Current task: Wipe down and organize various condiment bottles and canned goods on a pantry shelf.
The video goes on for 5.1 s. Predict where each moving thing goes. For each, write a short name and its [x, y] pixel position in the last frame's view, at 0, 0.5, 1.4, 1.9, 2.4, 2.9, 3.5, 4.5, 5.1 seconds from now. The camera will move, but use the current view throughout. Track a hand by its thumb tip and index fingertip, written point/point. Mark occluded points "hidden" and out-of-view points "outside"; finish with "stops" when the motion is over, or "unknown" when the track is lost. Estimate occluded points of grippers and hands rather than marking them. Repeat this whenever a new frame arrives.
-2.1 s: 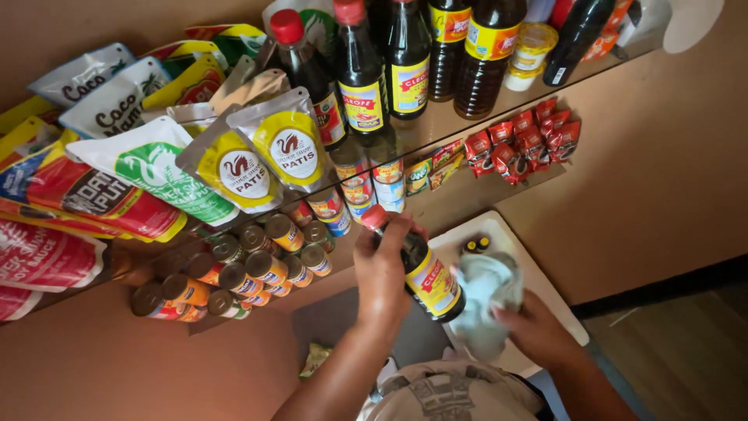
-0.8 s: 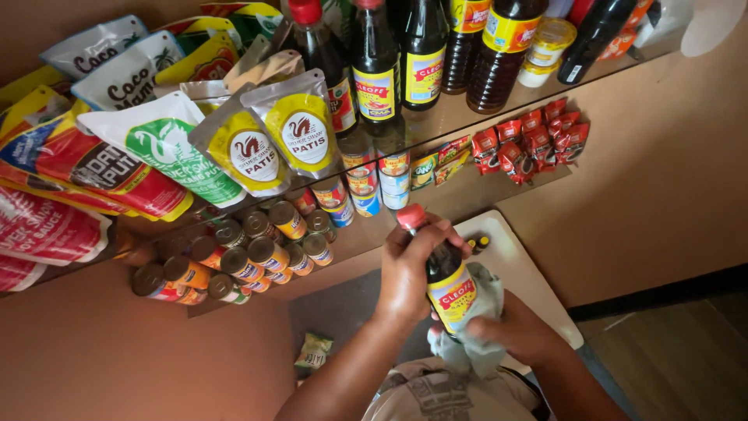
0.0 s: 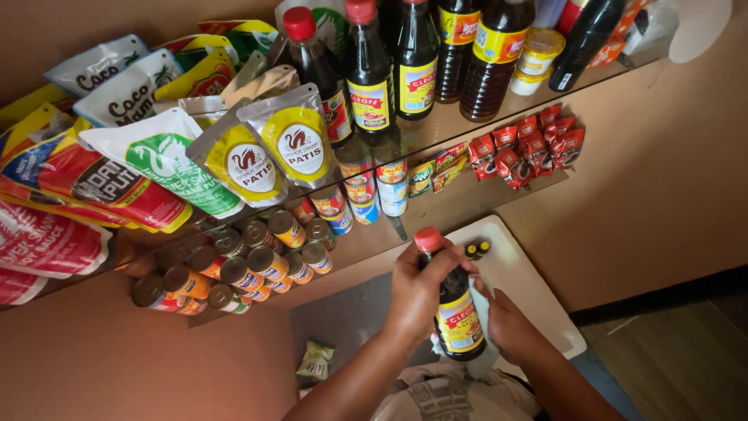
red-capped dark sauce bottle with yellow label: [453, 306] [446, 289] [441, 261] [473, 270] [502, 309] [510, 298] [534, 344] [403, 149] [368, 118]
light blue cloth: [482, 333] [471, 339] [472, 330] [493, 287] [546, 296] [536, 271] [585, 312] [454, 157] [424, 138]
left hand: [457, 249]/[455, 252] [430, 229]/[436, 235] [454, 269]/[454, 247] [489, 314]/[460, 251] [518, 352]/[511, 278] [530, 335]/[484, 260] [523, 356]/[514, 283] [418, 196]/[370, 148] [382, 167]/[343, 141]
right hand: [477, 279]/[453, 300] [484, 326]/[447, 299] [471, 307]/[463, 289] [488, 289]/[477, 242] [537, 293]/[504, 276] [528, 254]/[523, 249] [594, 298]/[539, 297] [406, 173]/[424, 90] [377, 151]/[398, 74]

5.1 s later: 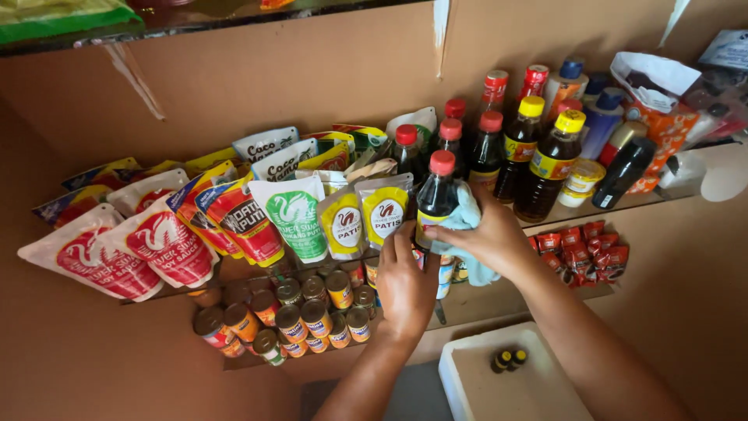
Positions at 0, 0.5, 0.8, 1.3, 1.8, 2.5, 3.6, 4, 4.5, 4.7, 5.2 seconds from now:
red-capped dark sauce bottle with yellow label: [436, 205] [433, 196] [433, 194] [427, 192] [426, 195] [428, 195] [426, 208] stops
light blue cloth: [466, 228] [470, 234] [466, 230] [456, 226] [453, 230] [460, 232] [523, 293] [556, 389] outside outside [536, 413]
silver and yellow Patis pouch: [344, 223] [344, 223] [340, 214] [342, 210] [343, 215] [345, 214] [364, 228] stops
silver and yellow Patis pouch: [386, 213] [386, 213] [386, 213] [386, 212] [384, 216] [387, 216] [387, 225] [394, 227] stops
left hand: [433, 246]/[410, 221] [435, 240]/[421, 238] [368, 244]/[335, 230] [362, 240]/[324, 218] [387, 242]/[336, 217] [394, 246]/[344, 223] [431, 275]/[394, 254] [479, 346]/[472, 333] [504, 393]/[510, 381] outside/[505, 412] outside/[473, 405]
right hand: [432, 232]/[451, 185] [439, 230]/[452, 207] [437, 231]/[451, 207] [430, 229]/[449, 204] [427, 234]/[445, 212] [433, 239]/[450, 216] [499, 287]/[508, 270] [532, 387]/[541, 377] outside outside [513, 383]/[520, 370]

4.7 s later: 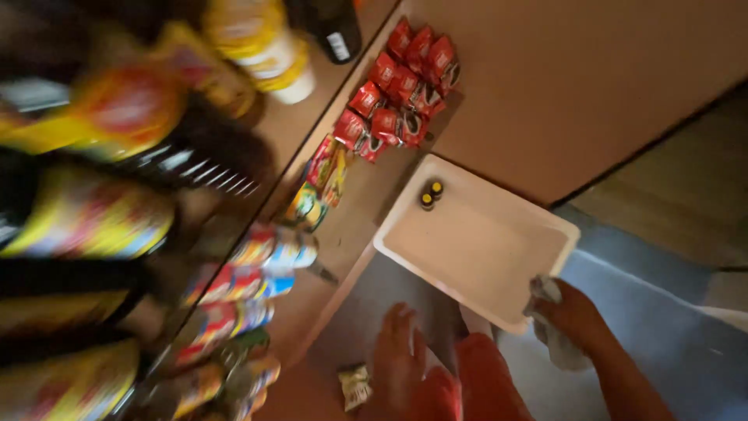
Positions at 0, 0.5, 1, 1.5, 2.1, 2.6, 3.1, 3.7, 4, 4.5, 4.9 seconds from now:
light blue cloth: [554, 325] [457, 220] [440, 228] [468, 255] [263, 299] [283, 329] [232, 379] outside [318, 359] [338, 338] [303, 399]
yellow-capped ribbed sauce bottle: [427, 201] [427, 201] [427, 233] [428, 282] [403, 281] [395, 271] [372, 253] [389, 287] [383, 232] [366, 246] [365, 252]
left hand: [412, 334]/[410, 314] [407, 302]/[398, 280] [405, 304]/[394, 282] [436, 337]/[420, 294] outside/[325, 408] outside/[278, 408] outside/[293, 416] outside outside/[287, 377] outside/[202, 373] outside/[205, 373]
right hand: [528, 300]/[528, 286] [425, 212]/[424, 194] [426, 231]/[425, 217] [413, 330]/[404, 292] [252, 289]/[262, 286] [258, 345]/[257, 293] outside/[206, 341] outside/[206, 399] [289, 411]/[276, 322] [327, 381]/[307, 305] outside/[264, 364]

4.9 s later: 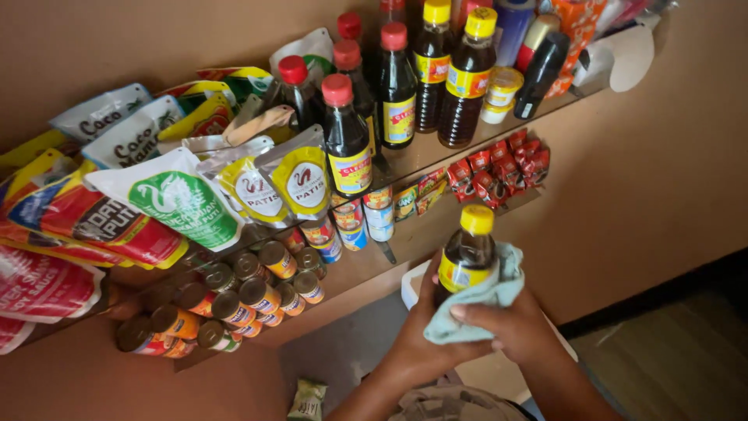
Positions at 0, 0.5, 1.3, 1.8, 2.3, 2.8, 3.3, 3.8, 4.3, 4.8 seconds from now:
light blue cloth: [482, 298] [504, 280] [473, 317] [460, 318] [496, 332] [484, 344] [460, 367] [432, 326] [471, 303] [454, 329]
yellow-capped ribbed sauce bottle: [465, 269] [456, 276] [462, 288] [431, 302] [419, 301] [413, 305] [426, 351] [410, 290] [429, 324] [421, 311]
left hand: [501, 348]/[448, 251] [494, 351]/[462, 267] [481, 368]/[430, 258] [449, 261]/[442, 268] [369, 237]/[378, 248] [355, 258]/[359, 267] [452, 335]/[433, 332] [426, 252]/[408, 248] [426, 267]/[422, 269] [428, 267]/[423, 272]
right hand: [462, 312]/[455, 272] [491, 284]/[473, 274] [451, 325]/[450, 295] [444, 328]/[450, 294] [473, 334]/[450, 297] [484, 309]/[461, 296] [446, 404]/[417, 358] [412, 341]/[415, 302] [449, 305]/[444, 285] [427, 355]/[427, 304]

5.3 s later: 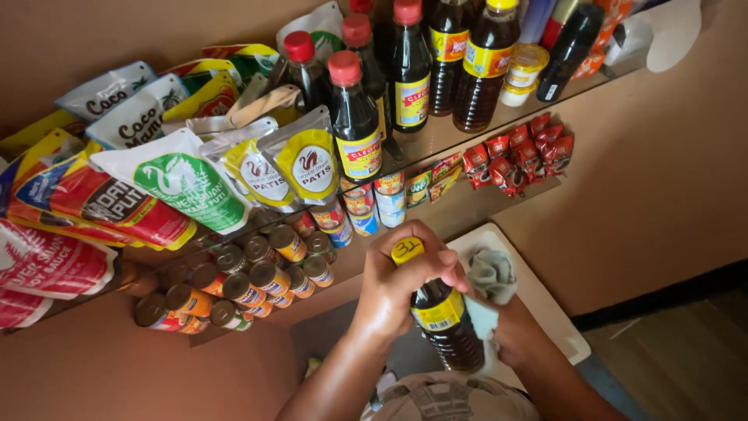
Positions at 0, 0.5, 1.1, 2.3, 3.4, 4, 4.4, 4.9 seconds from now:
light blue cloth: [489, 287] [478, 316] [487, 329] [503, 259] [480, 315] [491, 263] [482, 243] [527, 292]
yellow-capped ribbed sauce bottle: [439, 311] [434, 295] [442, 288] [462, 303] [460, 263] [484, 298] [479, 282] [493, 331]
left hand: [444, 256]/[437, 260] [442, 246]/[431, 251] [440, 243]/[429, 224] [475, 274]/[479, 232] [482, 273]/[437, 213] [510, 330]/[502, 296] [497, 302]/[469, 283] [513, 363]/[513, 336]
right hand: [468, 282]/[456, 264] [450, 355]/[451, 310] [461, 349]/[454, 307] [507, 271]/[472, 236] [493, 258]/[464, 254] [490, 266]/[477, 227] [484, 247]/[473, 223] [550, 300]/[497, 283]

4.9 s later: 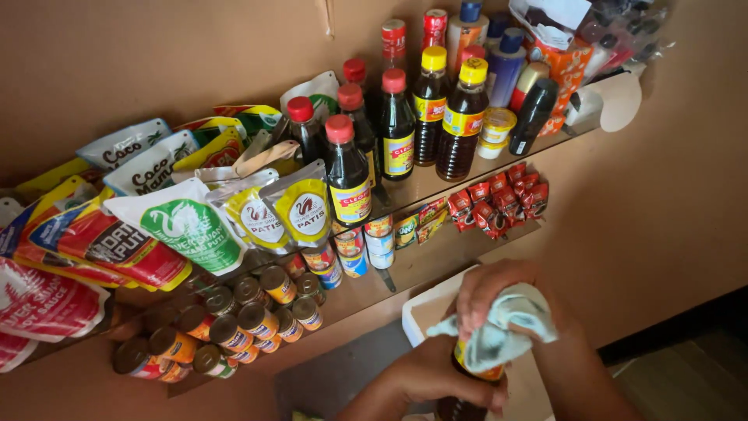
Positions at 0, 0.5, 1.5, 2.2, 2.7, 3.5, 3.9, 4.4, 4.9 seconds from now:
light blue cloth: [505, 323] [539, 257] [488, 273] [478, 310] [489, 309] [522, 304] [488, 271] [537, 282] [476, 266]
yellow-capped ribbed sauce bottle: [477, 365] [468, 337] [464, 324] [451, 292] [456, 297] [461, 346] [462, 293] [490, 340] [452, 299]
left hand: [496, 400]/[495, 375] [490, 373]/[481, 337] [479, 349]/[465, 310] [476, 329]/[451, 283] [483, 341]/[460, 290] [471, 393]/[479, 360] [489, 324]/[446, 273] [473, 399]/[512, 369] [491, 336]/[459, 274]
right hand: [524, 329]/[479, 317] [474, 293]/[460, 261] [474, 259]/[452, 256] [449, 315]/[445, 261] [459, 318]/[451, 266] [486, 317]/[463, 293] [467, 258]/[472, 236] [523, 305]/[492, 291] [455, 273]/[447, 227]

